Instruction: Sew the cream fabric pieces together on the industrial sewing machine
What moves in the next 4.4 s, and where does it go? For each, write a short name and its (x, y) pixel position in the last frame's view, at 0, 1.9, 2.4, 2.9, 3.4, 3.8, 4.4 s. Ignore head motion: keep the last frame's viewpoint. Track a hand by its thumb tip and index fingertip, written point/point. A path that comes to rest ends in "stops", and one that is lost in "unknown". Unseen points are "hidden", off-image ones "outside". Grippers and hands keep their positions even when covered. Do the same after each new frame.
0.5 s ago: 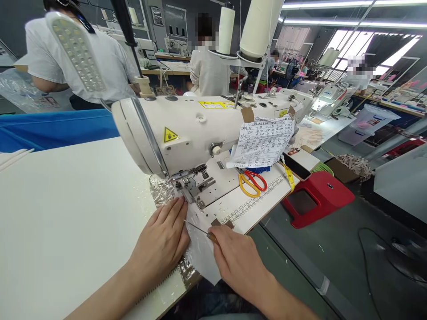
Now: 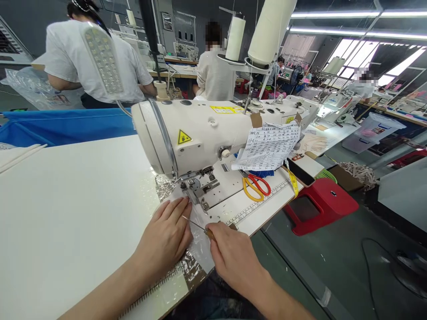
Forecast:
sheer cream fabric piece: (195, 228) (163, 199) (161, 195) (159, 185) (157, 181) (156, 179) (157, 176)
wooden-handled awl: (206, 231) hidden hidden (270, 233) (196, 233) hidden hidden
left hand: (187, 223)/(193, 206) (190, 224)/(194, 206) (191, 223)/(193, 205) (187, 212)/(187, 197) (179, 212)/(185, 197) (179, 211)/(186, 198) (174, 206)/(182, 195)

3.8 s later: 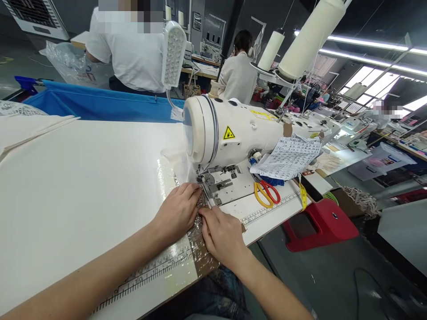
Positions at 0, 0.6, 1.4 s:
sheer cream fabric piece: (181, 167) (181, 165) (174, 157)
right hand: (206, 218)/(199, 212) (206, 215)/(201, 201) (211, 232)/(209, 211)

